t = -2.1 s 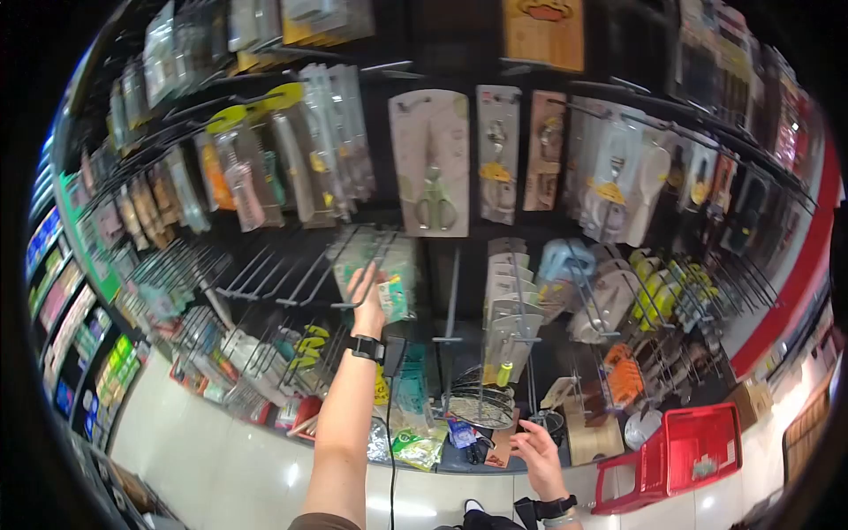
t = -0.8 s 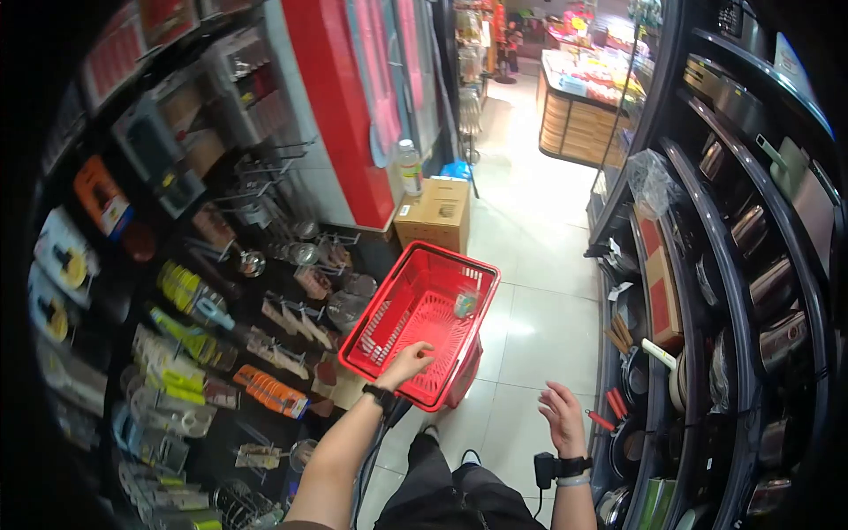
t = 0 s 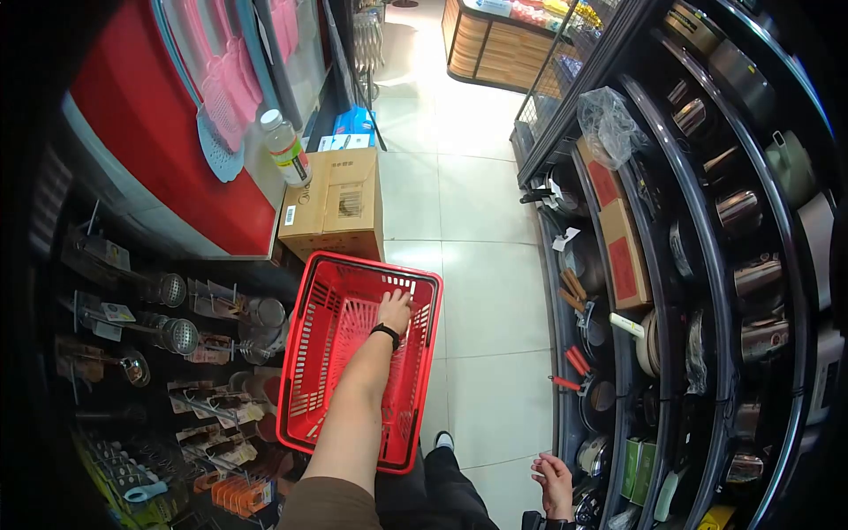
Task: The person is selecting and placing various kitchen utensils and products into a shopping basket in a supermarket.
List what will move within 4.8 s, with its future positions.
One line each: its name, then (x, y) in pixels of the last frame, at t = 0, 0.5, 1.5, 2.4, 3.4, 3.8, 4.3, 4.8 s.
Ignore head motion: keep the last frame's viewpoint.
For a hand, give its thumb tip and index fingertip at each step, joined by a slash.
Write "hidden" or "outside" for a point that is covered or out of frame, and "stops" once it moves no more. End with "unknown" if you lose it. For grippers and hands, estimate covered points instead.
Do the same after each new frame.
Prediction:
clear packet with teal label: (398, 323) (387, 338) outside hidden hidden hidden hidden hidden
left hand: (406, 314)/(404, 312) (365, 346)/(364, 348) outside unknown
right hand: (544, 463)/(541, 457) (506, 438)/(502, 430) outside unknown

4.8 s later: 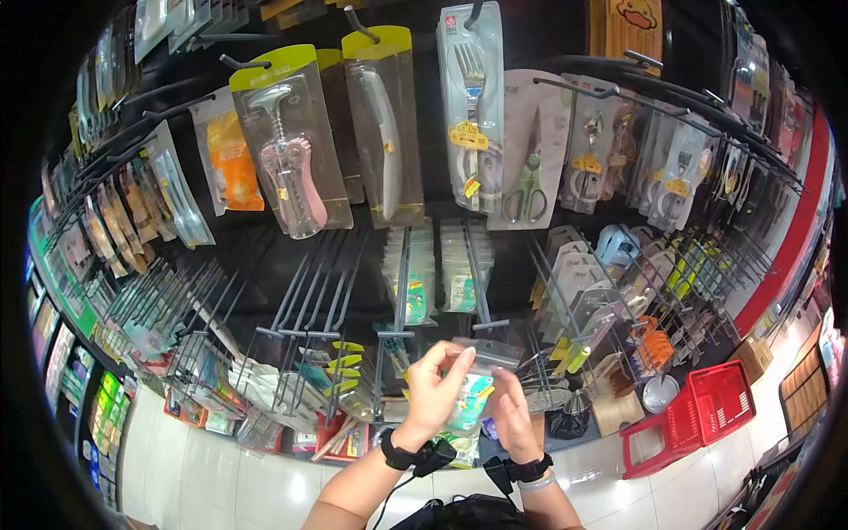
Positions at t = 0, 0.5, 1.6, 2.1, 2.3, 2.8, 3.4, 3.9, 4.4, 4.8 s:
clear packet with teal and white label: (477, 390) (481, 363) (474, 294) (474, 294) (474, 294) (474, 294) (474, 294) hidden hidden hidden
left hand: (470, 349)/(469, 353) (471, 322)/(469, 339) (457, 410)/(460, 416) (467, 505)/(468, 508) (532, 512)/(523, 511) (682, 521)/(693, 518) (730, 490)/(733, 490) (760, 448)/(764, 438) (749, 367)/(745, 371) (749, 338)/(744, 345)
right hand: (506, 392)/(492, 368) (516, 391)/(507, 367) (571, 448)/(556, 455) (590, 518)/outside (624, 522)/outside unknown

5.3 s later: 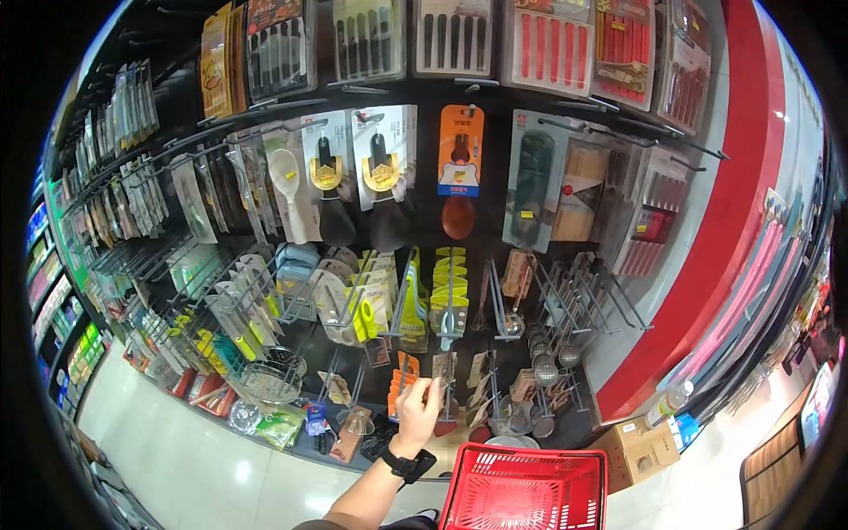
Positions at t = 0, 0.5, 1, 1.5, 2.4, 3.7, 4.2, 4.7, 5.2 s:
black spatula on white and yellow card: (382, 171) (382, 171) (387, 166) (384, 167) (387, 173) (511, 470) (491, 471) (472, 469) (475, 474)
left hand: (432, 383)/(431, 387) (369, 201)/(347, 178) (396, 158)/(398, 152) (392, 145)/(388, 137) (392, 145)/(393, 133) (523, 467)/(523, 457) (497, 469)/(493, 462) (479, 471)/(470, 475) (440, 428)/(443, 429)
right hand: (584, 514)/(610, 503) (587, 503)/(607, 495) (590, 501)/(605, 497) (589, 506)/(600, 503) (589, 493)/(595, 489) outside outside outside (557, 519)/(559, 516)

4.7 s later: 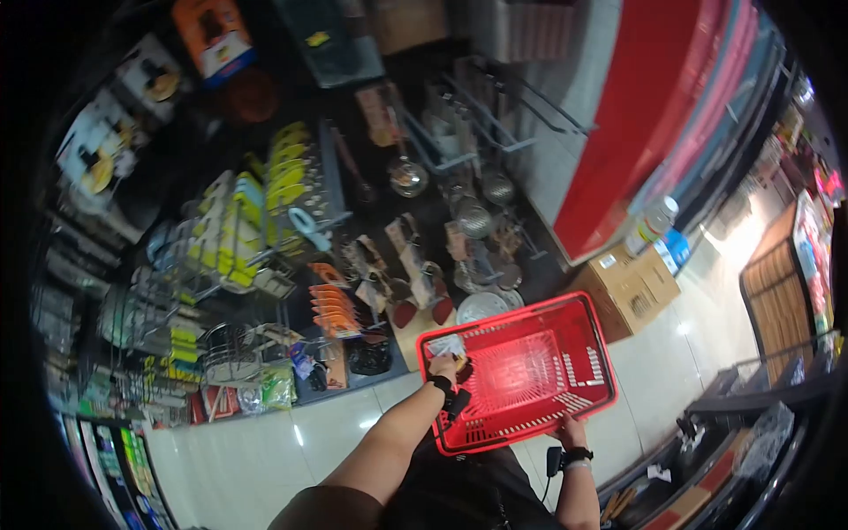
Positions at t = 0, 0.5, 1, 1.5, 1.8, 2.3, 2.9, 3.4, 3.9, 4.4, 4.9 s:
bunch of green-handled spatulas on white cards: (218, 252) (218, 252) (218, 252) (218, 252) (213, 248) (225, 274) (213, 352) (360, 385) (280, 366) (294, 390) (506, 380)
left hand: (459, 358)/(453, 364) (374, 343)/(379, 341) (238, 259)/(208, 249) (231, 241)/(211, 210) (219, 236)/(213, 204) (213, 247)/(215, 238) (194, 318)/(193, 308) (360, 364)/(359, 358) (239, 352)/(240, 350) (288, 376)/(289, 375) (491, 360)/(490, 356)
right hand: (567, 417)/(569, 411) (564, 393)/(565, 386) (575, 374)/(579, 367) (582, 379)/(590, 372) (583, 390)/(592, 385) (579, 407)/(590, 403) (582, 408)/(599, 403) (562, 421)/(567, 413) stops

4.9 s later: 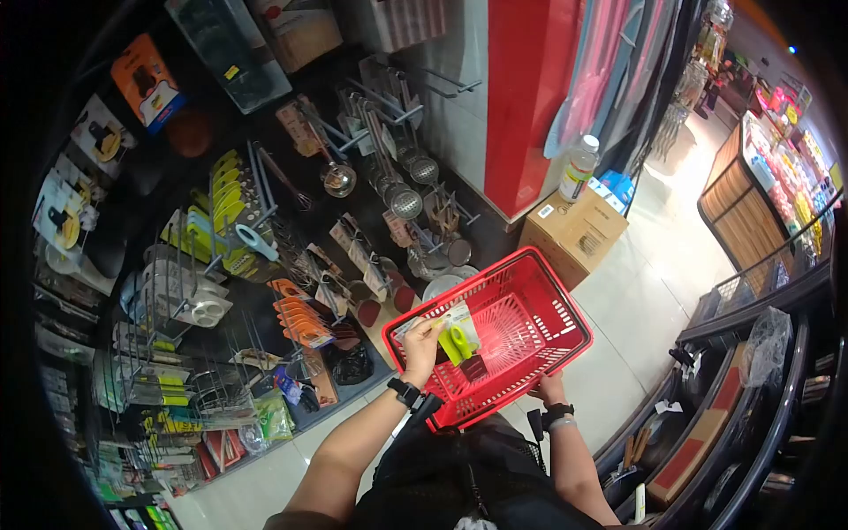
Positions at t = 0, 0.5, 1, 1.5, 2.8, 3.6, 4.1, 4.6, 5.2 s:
bunch of green-handled spatulas on white cards: (458, 338) (422, 350) (407, 349) stops
bunch of wooden spoons on orange cards: (306, 325) (306, 325) (306, 325) (306, 325) (331, 365) (429, 364) (444, 324) (419, 309) (416, 305)
left hand: (440, 324)/(439, 320) (407, 342)/(403, 337) (400, 345)/(386, 327) (274, 343)/(267, 326) (305, 367)/(302, 365) (398, 355)/(395, 347) (430, 306)/(426, 302) (410, 299)/(401, 281) (269, 320)/(267, 311)

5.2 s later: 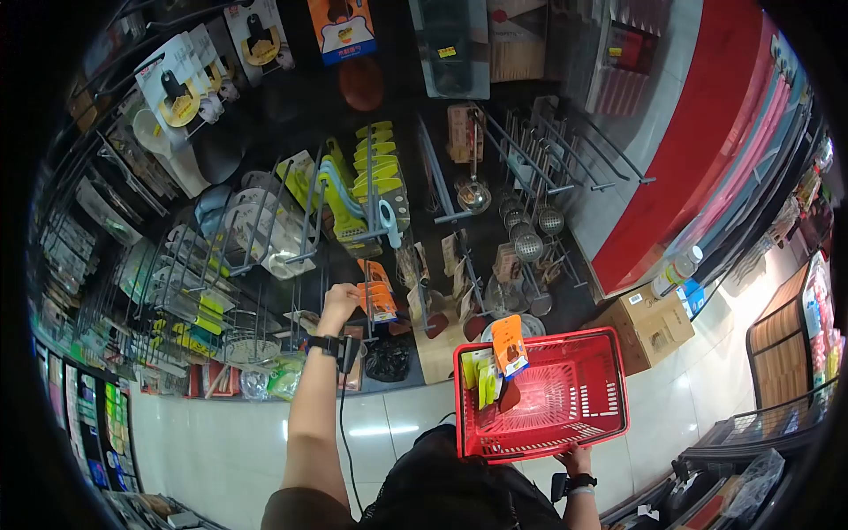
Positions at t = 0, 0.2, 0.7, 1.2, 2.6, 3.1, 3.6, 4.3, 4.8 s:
bunch of wooden spoons on orange cards: (378, 299) (380, 302) (382, 320) (398, 353) (512, 387) (503, 368) stops
light blue peeler on green card: (388, 220) (388, 220) (388, 220) (388, 220) (388, 220) (388, 220) (388, 220) (399, 225) (412, 280)
left hand: (356, 299)/(356, 290) (361, 299)/(361, 282) (366, 310)/(364, 310) (371, 346)/(370, 344) (519, 380)/(517, 372) (495, 352)/(494, 340) (360, 212)/(335, 193) (371, 202)/(370, 192) (384, 256)/(382, 244)

